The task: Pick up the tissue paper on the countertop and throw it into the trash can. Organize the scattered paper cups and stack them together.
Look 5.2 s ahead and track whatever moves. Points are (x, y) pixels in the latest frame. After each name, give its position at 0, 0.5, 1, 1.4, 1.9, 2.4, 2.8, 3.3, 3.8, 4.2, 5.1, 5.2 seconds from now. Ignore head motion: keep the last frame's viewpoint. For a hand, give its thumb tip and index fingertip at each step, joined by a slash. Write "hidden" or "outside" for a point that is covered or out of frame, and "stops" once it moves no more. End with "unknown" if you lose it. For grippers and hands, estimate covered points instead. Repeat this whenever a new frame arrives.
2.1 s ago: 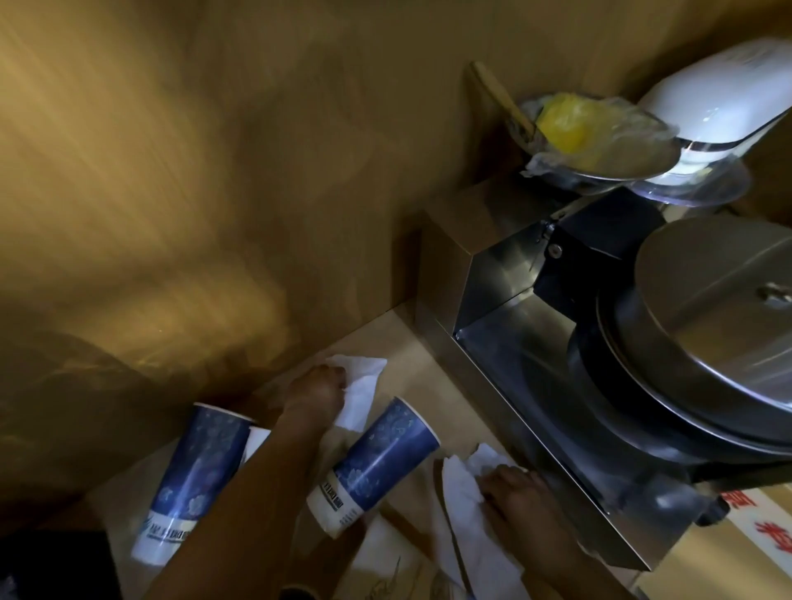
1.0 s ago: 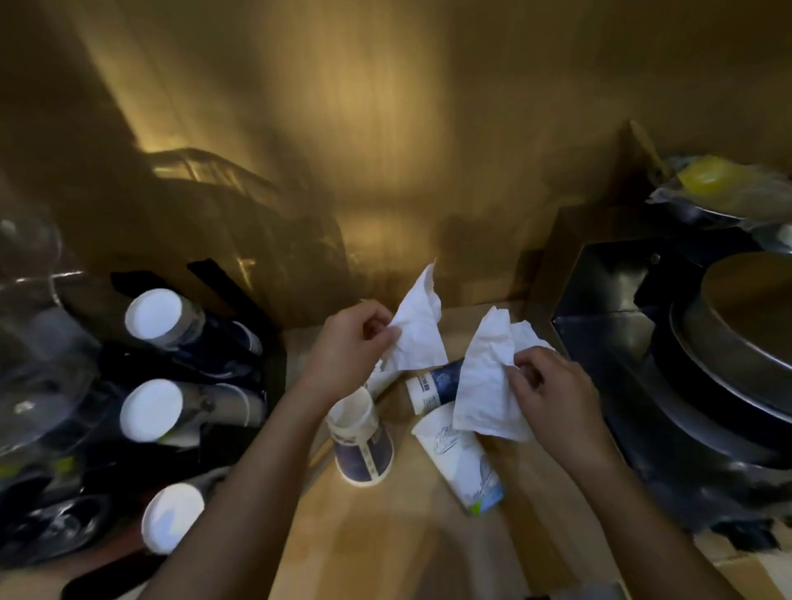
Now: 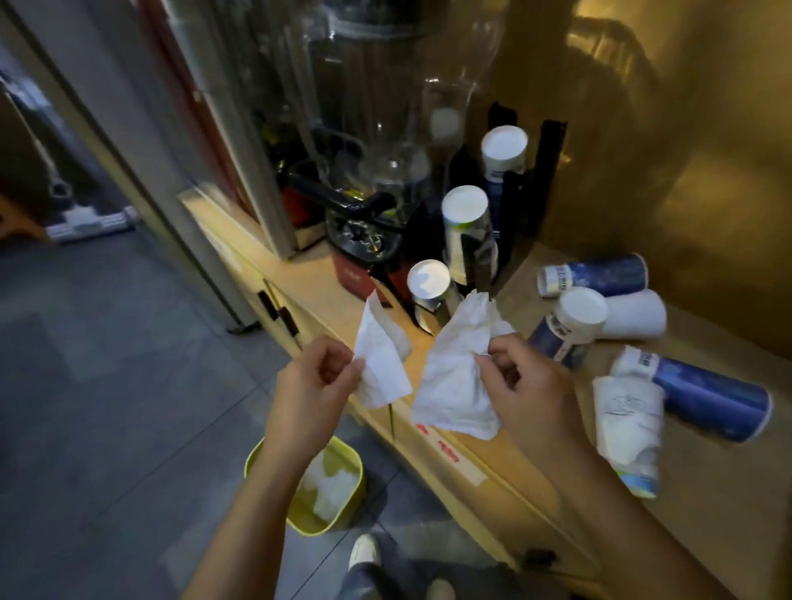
small white tissue: (380, 355) (271, 413) (305, 468) (302, 466) hidden hidden hidden hidden hidden hidden hidden hidden
large white tissue: (459, 369) (325, 389) (327, 450) (312, 468) (312, 468) hidden hidden hidden hidden hidden hidden hidden
white paper cup with dark drawing: (629, 315) (629, 315) (629, 315) (629, 315) (629, 315) (629, 315) (629, 315) (629, 315) (629, 315) (606, 321) (629, 304) (655, 279)
white paper cup with blue-green base: (629, 433) (629, 433) (629, 433) (629, 433) (629, 433) (629, 433) (629, 433) (629, 433) (629, 433) (629, 433) (639, 406) (657, 392)
left hand: (359, 358)/(356, 369) (262, 433)/(253, 439) (291, 475)/(293, 474) (297, 489)/(299, 482) (249, 361)/(246, 356) (254, 202)/(257, 190) (456, 158)/(462, 147) (741, 209)/(724, 207) (662, 254)/(662, 252) (596, 303)/(584, 305) (632, 288)/(622, 266) (658, 262)/(645, 233)
right hand: (480, 356)/(485, 356) (331, 420)/(333, 410) (325, 467)/(330, 464) (326, 474)/(325, 468) (279, 359)/(282, 350) (262, 200)/(262, 174) (490, 147)/(501, 118) outside (754, 296)/(757, 291) (669, 380)/(679, 385) (629, 430)/(692, 406) (640, 413)/(698, 398)

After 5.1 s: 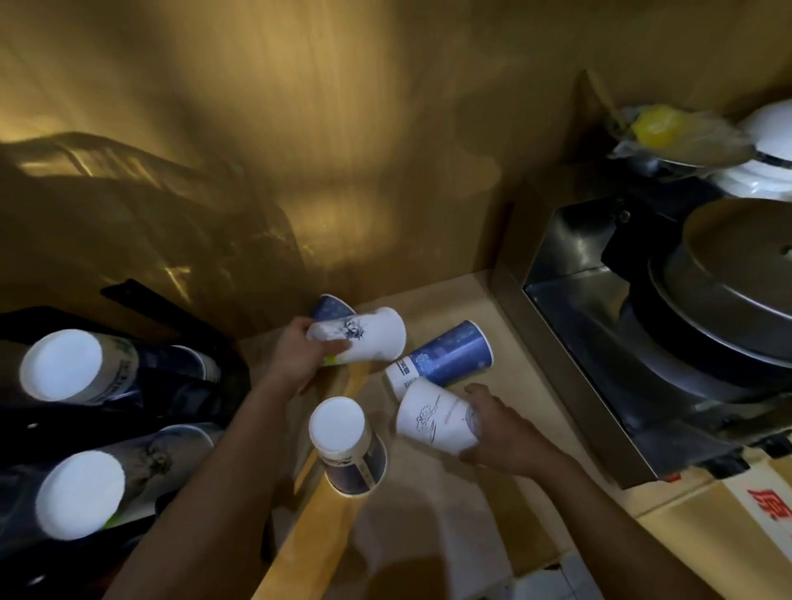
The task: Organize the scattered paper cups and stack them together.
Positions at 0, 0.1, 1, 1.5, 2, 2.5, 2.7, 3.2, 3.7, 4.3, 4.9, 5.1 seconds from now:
white paper cup with dark drawing: (359, 336) (355, 309) (443, 405) (444, 406) (436, 430) hidden hidden hidden hidden hidden hidden hidden
white paper cup with blue-green base: (439, 418) (439, 400) (518, 353) (485, 333) (444, 392) (445, 387) (445, 390) (444, 388) (447, 390) (452, 396) stops
blue paper cup: (330, 310) (330, 310) (330, 310) (330, 310) (330, 310) (330, 310) (330, 310) (322, 333) (320, 333) (323, 355) (327, 357) (332, 354)
blue paper cup: (442, 359) (442, 359) (442, 359) (442, 359) (442, 359) (442, 359) (442, 359) (442, 359) (442, 359) (419, 347) (408, 352) (418, 293)
left hand: (351, 343)/(326, 325) (347, 317)/(315, 295) (467, 406)/(444, 366) (474, 404)/(439, 362) (459, 428)/(428, 394) (446, 415)/(419, 393) (429, 361)/(413, 346) (330, 359)/(297, 326) (318, 340)/(277, 318) (337, 352)/(303, 312) (344, 359)/(306, 321) (348, 357)/(313, 321)
right hand: (455, 456)/(462, 386) (449, 439)/(460, 382) (514, 356)/(549, 310) (484, 330)/(510, 274) (439, 399)/(441, 349) (433, 391)/(436, 342) (434, 392)/(435, 340) (431, 394)/(430, 339) (443, 403)/(434, 340) (420, 341)/(414, 301) (397, 367)/(375, 329) (386, 295)/(377, 247)

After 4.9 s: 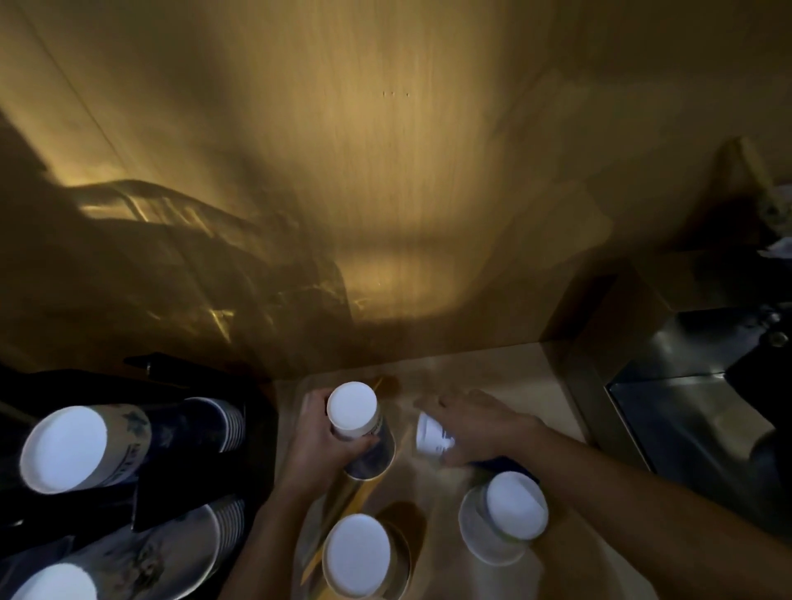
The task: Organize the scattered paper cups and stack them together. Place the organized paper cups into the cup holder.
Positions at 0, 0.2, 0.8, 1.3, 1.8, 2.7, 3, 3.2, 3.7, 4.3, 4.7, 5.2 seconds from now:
blue paper cup: (360, 429) (366, 426) (377, 456) (396, 467) hidden hidden hidden hidden hidden hidden hidden hidden
blue paper cup: (453, 440) (476, 389) (368, 386) (378, 418) (384, 429) (415, 460) (415, 537) stops
stack of blue paper cups: (364, 558) (364, 558) (364, 558) (364, 558) (364, 558) (370, 566) (371, 565) (371, 565) (367, 594) (330, 560) (317, 523) (317, 562)
left hand: (378, 440)/(343, 389) (383, 439)/(350, 389) (396, 442)/(380, 400) (404, 462)/(376, 409) (365, 459)/(361, 451) (377, 552)/(356, 512) (376, 548)/(352, 526) (372, 547)/(355, 531) outside/(366, 569) (372, 572)/(264, 491) (392, 545)/(270, 450) (393, 593)/(283, 458)
right hand: (437, 457)/(418, 404) (437, 383)/(435, 322) (369, 403)/(390, 315) (382, 435)/(381, 375) (383, 441)/(386, 378) (409, 442)/(418, 377) (400, 441)/(402, 419) (369, 509)/(371, 505) outside/(371, 558) outside/(332, 516) (345, 531)/(319, 528) (334, 492)/(325, 533)

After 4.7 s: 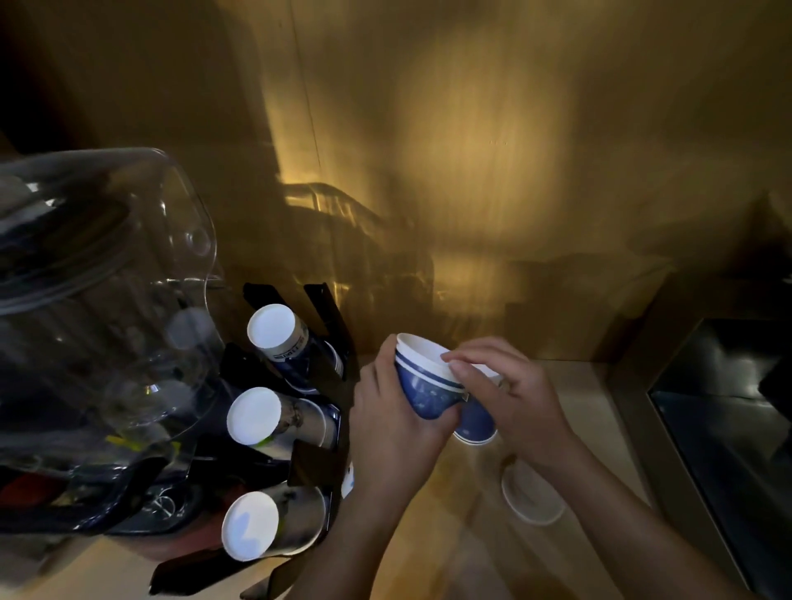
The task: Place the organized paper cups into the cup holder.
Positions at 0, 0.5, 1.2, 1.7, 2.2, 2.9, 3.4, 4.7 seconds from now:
stack of blue paper cups: (415, 398) (421, 403) (402, 398) (423, 397) (432, 429) (453, 472) (491, 468) (472, 501)
white paper cup with green patch: hidden (428, 339) (450, 333) (457, 337) (586, 345) (543, 471) stops
left hand: (468, 406)/(402, 332) (475, 401)/(418, 323) (451, 417)/(404, 337) (462, 429)/(414, 342) (477, 435)/(431, 362) (490, 462)/(441, 395) (537, 492)/(490, 415) (512, 460)/(485, 415)
right hand: (450, 364)/(437, 359) (447, 341)/(441, 359) (479, 297)/(478, 304) (486, 369)/(449, 309) (551, 383)/(604, 338) (537, 502)/(564, 457) (545, 411)/(537, 412) (506, 395)/(500, 419)

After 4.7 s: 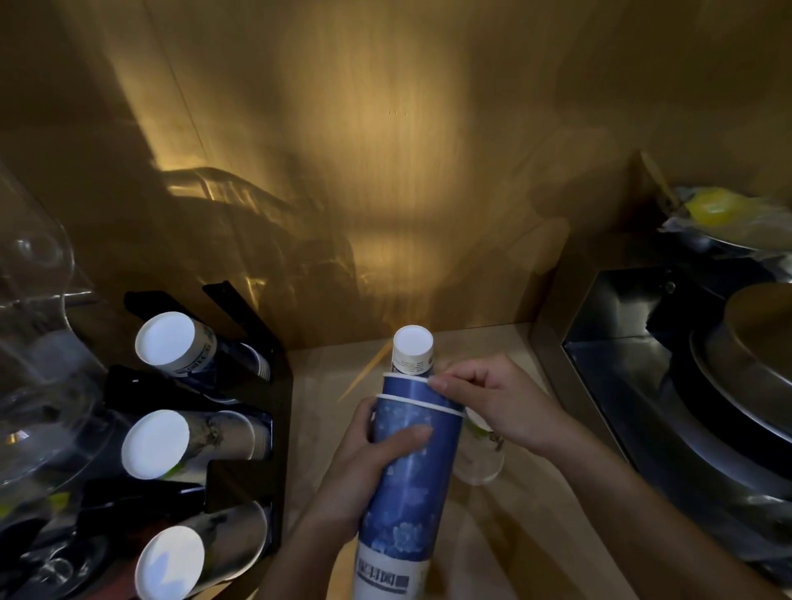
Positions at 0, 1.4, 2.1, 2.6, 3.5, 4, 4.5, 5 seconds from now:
stack of blue paper cups: (407, 485) (285, 308) (177, 321) (195, 340) (179, 345) stops
white paper cup with green patch: (479, 449) (479, 449) (479, 449) (479, 449) (479, 449) (493, 440) (458, 409) (351, 328)
left hand: (440, 437)/(414, 395) (153, 305)/(203, 302) (47, 292)/(127, 298) (145, 334)/(151, 318) (402, 343)/(395, 324) (492, 473)/(482, 414) (453, 463)/(437, 426) (307, 358)/(318, 355)
right hand: (428, 373)/(426, 398) (222, 404)/(243, 322) (155, 377)/(172, 284) (160, 365)/(181, 317) (411, 346)/(427, 311) (473, 447)/(477, 391) (443, 408)/(445, 351) (345, 330)/(352, 247)

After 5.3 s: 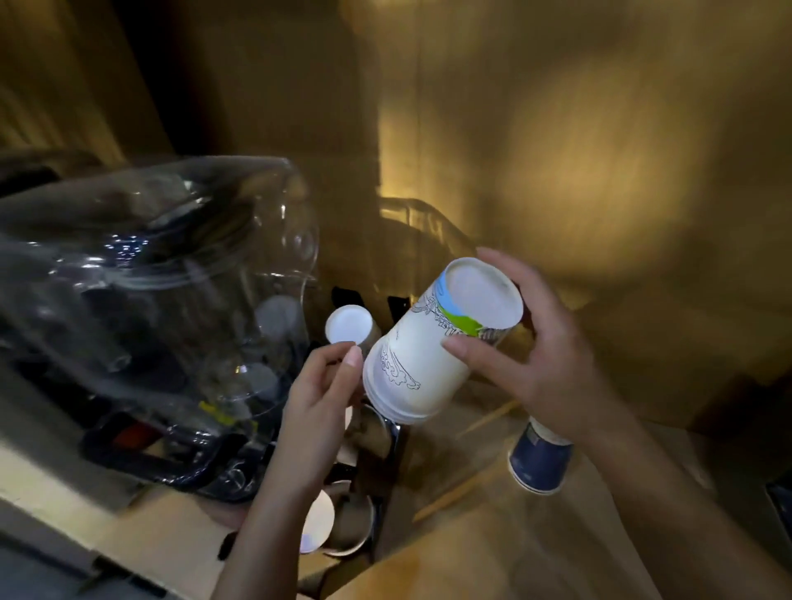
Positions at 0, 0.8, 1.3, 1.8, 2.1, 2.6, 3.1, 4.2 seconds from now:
blue paper cup: (542, 453) (542, 453) (542, 453) (542, 453) (542, 453) (558, 438) (554, 458) (486, 334)
white paper cup with green patch: (439, 340) (328, 382) (327, 416) (330, 420) stops
left hand: (356, 353)/(368, 347) (281, 394)/(306, 377) (318, 421)/(316, 394) (374, 395)/(365, 367) (493, 407)/(473, 360) (571, 478)/(555, 426) (559, 495)/(529, 435) (414, 361)/(438, 375)
right hand: (445, 343)/(472, 250) (310, 385)/(328, 313) (328, 429)/(321, 378) (373, 404)/(355, 362) (495, 379)/(501, 336) (548, 446)/(550, 411) (546, 475)/(565, 451) (500, 331)/(524, 248)

